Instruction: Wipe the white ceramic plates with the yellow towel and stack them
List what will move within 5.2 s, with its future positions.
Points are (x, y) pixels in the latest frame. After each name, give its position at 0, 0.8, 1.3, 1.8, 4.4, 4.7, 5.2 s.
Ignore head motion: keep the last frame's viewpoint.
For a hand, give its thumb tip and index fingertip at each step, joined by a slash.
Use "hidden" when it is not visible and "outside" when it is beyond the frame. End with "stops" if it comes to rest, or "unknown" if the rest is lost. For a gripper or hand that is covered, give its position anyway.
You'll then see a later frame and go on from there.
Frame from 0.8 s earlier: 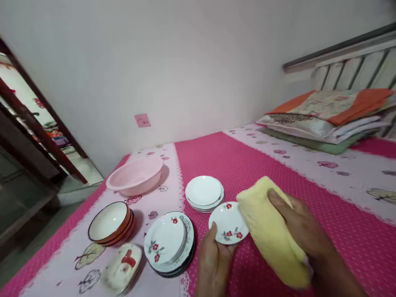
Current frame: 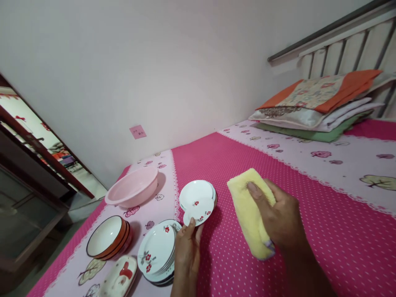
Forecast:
small white plate with red flowers: (199, 211) (196, 200) (196, 199) (196, 198) (197, 194) stops
left hand: (194, 216)/(193, 211) (191, 205)/(190, 204) (194, 206)/(192, 210) (193, 210)/(191, 210) (147, 238)/(146, 236) (149, 239)/(146, 242) (147, 239)/(140, 243)

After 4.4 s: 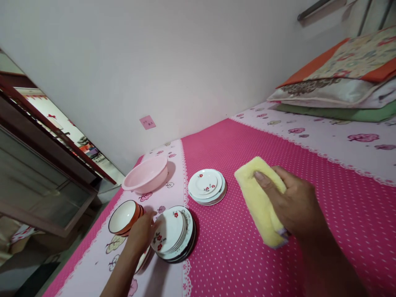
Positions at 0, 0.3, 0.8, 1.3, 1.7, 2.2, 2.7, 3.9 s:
yellow towel: (260, 200) (258, 201) (258, 200) (259, 201) (251, 199) (227, 198) (204, 204) (176, 218)
white plate with red flowers: (167, 230) (167, 230) (165, 231) (160, 226) (189, 198) (199, 205) (186, 205) (184, 202)
left hand: (158, 221)/(157, 220) (159, 222)/(157, 225) (157, 222)/(152, 225) (149, 217)/(144, 223) (182, 198)/(181, 191) (184, 201)/(191, 190) (176, 201)/(184, 189) (180, 202)/(182, 201)
right hand: (255, 171)/(265, 186) (253, 171)/(263, 187) (252, 172)/(263, 188) (254, 171)/(261, 184) (252, 173)/(255, 184) (229, 180)/(233, 186) (198, 199)/(203, 193) (186, 219)/(171, 225)

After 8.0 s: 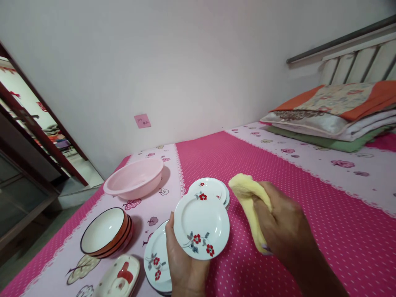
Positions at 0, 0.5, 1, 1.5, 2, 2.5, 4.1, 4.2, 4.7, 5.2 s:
yellow towel: (252, 208) (244, 231) (249, 227) (242, 226) (227, 223) (208, 213) (201, 245) (202, 245) (240, 214) (196, 234)
white plate with red flowers: (202, 225) (205, 227) (219, 219) (216, 222) (203, 224) (208, 235) (188, 217) (186, 218) (185, 224) (189, 219)
left hand: (178, 213)/(188, 201) (183, 213)/(192, 200) (224, 219)/(198, 197) (230, 231)/(205, 198) (184, 223)/(201, 205) (193, 226)/(202, 207) (168, 215)/(190, 199) (168, 214)/(190, 198) (156, 215)/(182, 200) (175, 216)/(192, 202)
right hand: (258, 198)/(244, 187) (224, 205)/(222, 202) (232, 200)/(231, 193) (221, 208)/(223, 206) (223, 219)/(215, 207) (214, 220)/(205, 202) (188, 260)/(185, 263) (189, 262)/(187, 264) (244, 211)/(226, 204) (201, 239)/(186, 230)

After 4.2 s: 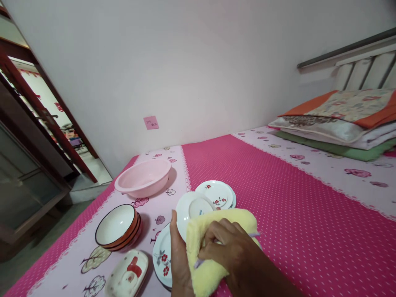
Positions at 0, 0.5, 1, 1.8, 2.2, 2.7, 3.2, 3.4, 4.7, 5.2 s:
yellow towel: (212, 243) (250, 216) (209, 231) (209, 221) (223, 233) (256, 225) (296, 215) (294, 214) (222, 255) (277, 227)
white plate with red flowers: (196, 216) (196, 222) (199, 218) (207, 225) (192, 219) (197, 220) (202, 220) (204, 221) (199, 217) (210, 222)
left hand: (179, 212)/(200, 198) (168, 212)/(194, 199) (186, 214)/(202, 201) (186, 215)/(201, 200) (169, 217)/(182, 198) unknown
right hand: (200, 258)/(198, 260) (254, 214)/(236, 206) (213, 236)/(199, 227) (222, 227)/(206, 215) (220, 227)/(217, 226) unknown

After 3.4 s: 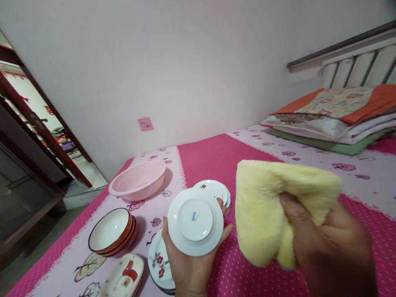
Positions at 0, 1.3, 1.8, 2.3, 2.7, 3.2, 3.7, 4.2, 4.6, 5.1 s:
yellow towel: (277, 210) (212, 254) (264, 224) (239, 233) (246, 232) (258, 225) (264, 220) (263, 220) (252, 213) (257, 213)
white plate with red flowers: (195, 221) (191, 218) (202, 222) (211, 217) (217, 222) (225, 219) (232, 219) (230, 221) (224, 223) (212, 218)
left hand: (166, 217)/(198, 195) (177, 220)/(204, 205) (178, 215)/(193, 195) (210, 220)/(205, 199) (236, 225)/(209, 196) (198, 211)/(192, 200) (214, 217)/(210, 220) (201, 209)/(207, 204) (192, 211)/(210, 200) (188, 212)/(199, 197)
right hand: (278, 189)/(276, 186) (206, 247)/(207, 253) (265, 186)/(254, 188) (235, 196)/(231, 204) (230, 208)/(231, 203) (241, 200)/(239, 198) (249, 198)/(245, 196) (247, 197)/(242, 194) (241, 198)/(238, 195) (260, 192)/(252, 189)

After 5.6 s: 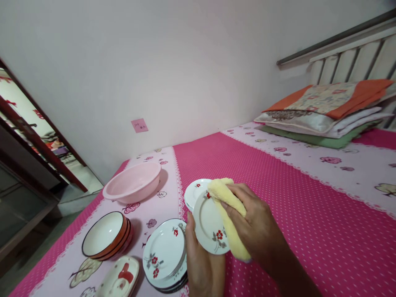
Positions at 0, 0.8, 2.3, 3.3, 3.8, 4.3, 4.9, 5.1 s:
yellow towel: (230, 214) (218, 262) (207, 218) (241, 215) (224, 224) (201, 223) (224, 221) (227, 213)
white plate with red flowers: (212, 222) (200, 222) (208, 232) (193, 223) (196, 222) (187, 221) (190, 220) (195, 220)
left hand: (191, 211)/(203, 197) (177, 210)/(199, 204) (186, 211)/(197, 198) (171, 212)/(182, 201) (175, 210)/(188, 198) (166, 214)/(177, 200) (167, 214)/(179, 198) (173, 213)/(182, 198)
right hand: (227, 202)/(217, 190) (226, 250)/(216, 260) (217, 227)/(195, 219) (248, 201)/(249, 208) (220, 207)/(212, 200) (205, 242)/(193, 223) (216, 205)/(215, 207) (223, 198)/(223, 200)

